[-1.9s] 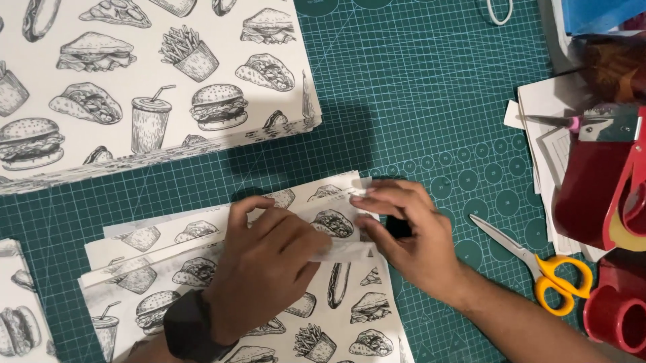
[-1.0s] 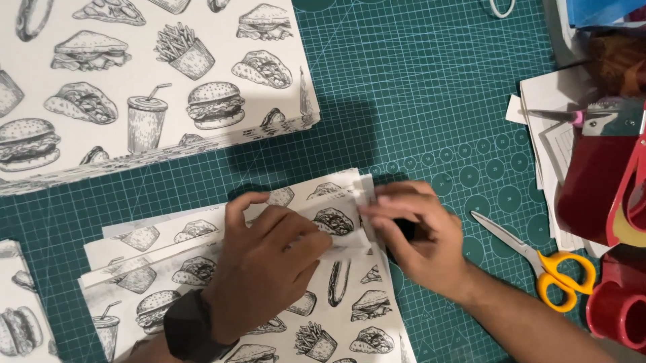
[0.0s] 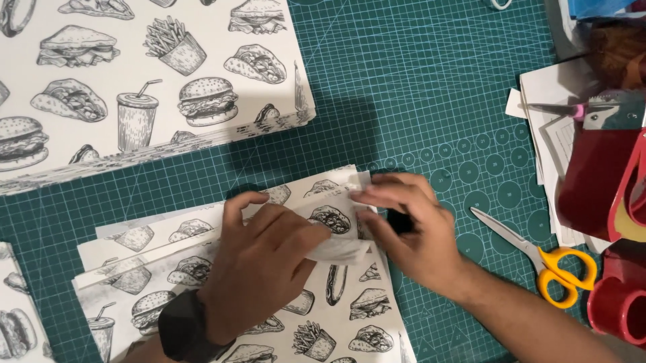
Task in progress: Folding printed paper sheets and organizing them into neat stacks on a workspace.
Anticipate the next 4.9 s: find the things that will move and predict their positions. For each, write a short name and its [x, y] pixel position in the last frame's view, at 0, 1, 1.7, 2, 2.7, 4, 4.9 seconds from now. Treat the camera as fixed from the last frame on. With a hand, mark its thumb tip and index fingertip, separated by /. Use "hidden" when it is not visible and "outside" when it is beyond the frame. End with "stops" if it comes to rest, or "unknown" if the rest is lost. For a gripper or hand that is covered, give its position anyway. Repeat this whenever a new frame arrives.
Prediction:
sheaf of food-print paper sheets: [254, 296] [261, 279] [262, 279] [260, 282] stops
left hand: [315, 241]/[323, 244] [320, 253]/[321, 247] [318, 249]/[321, 240] stops
right hand: [365, 216]/[369, 192] [370, 224]/[376, 207] [361, 220]/[367, 192] [357, 228]/[366, 209] [364, 233]/[372, 223] [354, 224]/[361, 189] [365, 230]/[374, 215]

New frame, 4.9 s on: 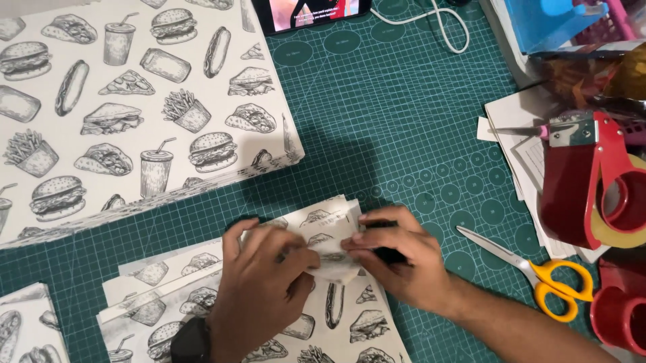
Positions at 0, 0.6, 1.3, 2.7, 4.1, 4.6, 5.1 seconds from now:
right hand: [353, 250]/[357, 236] [356, 244]/[358, 231] [352, 245]/[353, 225] [340, 250]/[345, 219] [344, 253]/[348, 231] [343, 250]/[347, 223] [342, 246]/[345, 218]

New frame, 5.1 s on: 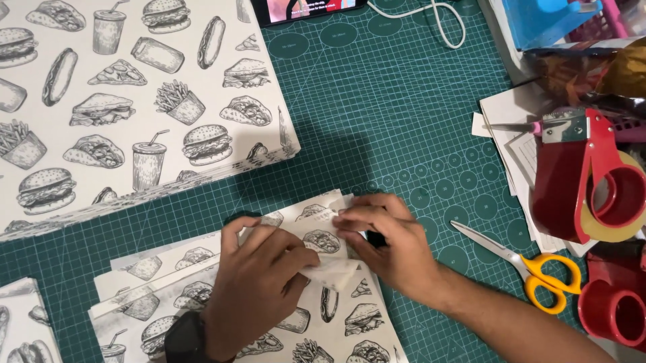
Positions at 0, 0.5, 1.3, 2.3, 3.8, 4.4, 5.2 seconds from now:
sheaf of food-print paper sheets: [255, 304] [253, 307] [251, 308] stops
right hand: [339, 242]/[343, 215] [337, 241]/[344, 209] [342, 240]/[347, 210] [350, 237]/[350, 223] [341, 241]/[345, 216] [343, 244]/[350, 218] [342, 238]/[353, 199]

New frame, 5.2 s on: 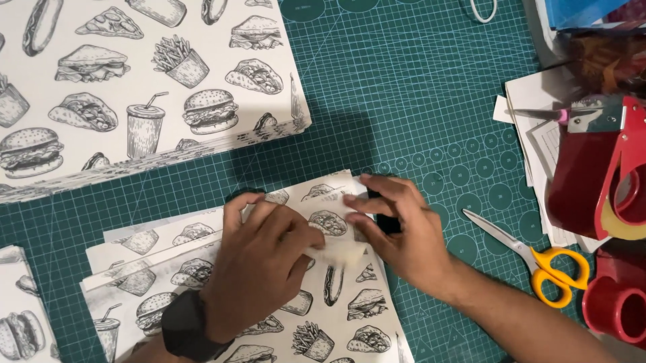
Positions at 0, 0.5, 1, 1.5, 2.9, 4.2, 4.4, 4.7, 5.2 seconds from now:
right hand: [351, 222]/[367, 181] [350, 229]/[367, 189] [348, 232]/[367, 193] [350, 234]/[369, 202] [347, 227]/[358, 198] [359, 221]/[366, 197] [353, 225]/[361, 200] [351, 223]/[362, 191] [355, 218]/[364, 193]

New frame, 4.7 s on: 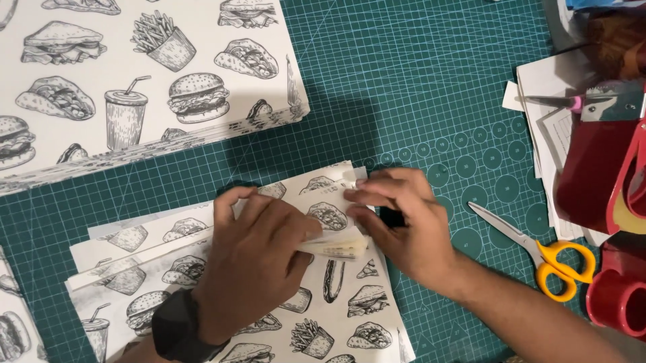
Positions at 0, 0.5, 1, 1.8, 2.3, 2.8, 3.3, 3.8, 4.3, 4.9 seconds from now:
sheaf of food-print paper sheets: [249, 292] [249, 292] [250, 292] [250, 291] [251, 290] [250, 291] [248, 291] [249, 301] outside [267, 304]
left hand: [309, 241]/[310, 232] [309, 238]/[314, 234] [307, 240]/[308, 235] [303, 237]/[313, 236] [307, 237]/[312, 238] [310, 238]/[309, 241] [308, 239]/[313, 241] [308, 238]/[313, 243] [300, 309]/[309, 311] outside
right hand: [351, 216]/[363, 184] [356, 212]/[365, 186] [357, 212]/[366, 191] [348, 224]/[360, 194] [347, 224]/[373, 185] [367, 211]/[370, 189] [360, 212]/[369, 187] [362, 265]/[374, 210] [369, 322]/[355, 268] [353, 244]/[352, 239]

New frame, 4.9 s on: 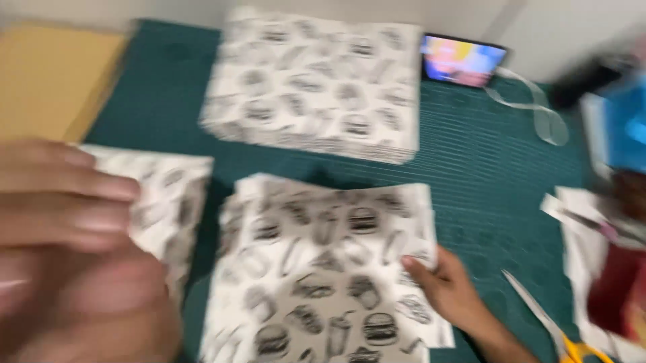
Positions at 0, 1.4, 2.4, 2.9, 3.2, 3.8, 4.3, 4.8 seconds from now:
sheaf of food-print paper sheets: [323, 282] [330, 269] [343, 275] [317, 265] [320, 241] [332, 279] [362, 234] [400, 257]
right hand: [405, 260]/[404, 260] [398, 257]/[386, 247] [407, 260]/[391, 237] [422, 255]/[406, 236] [455, 267]/[441, 250] [471, 293]/[473, 258] [462, 272]/[471, 242] [467, 276]/[485, 253]

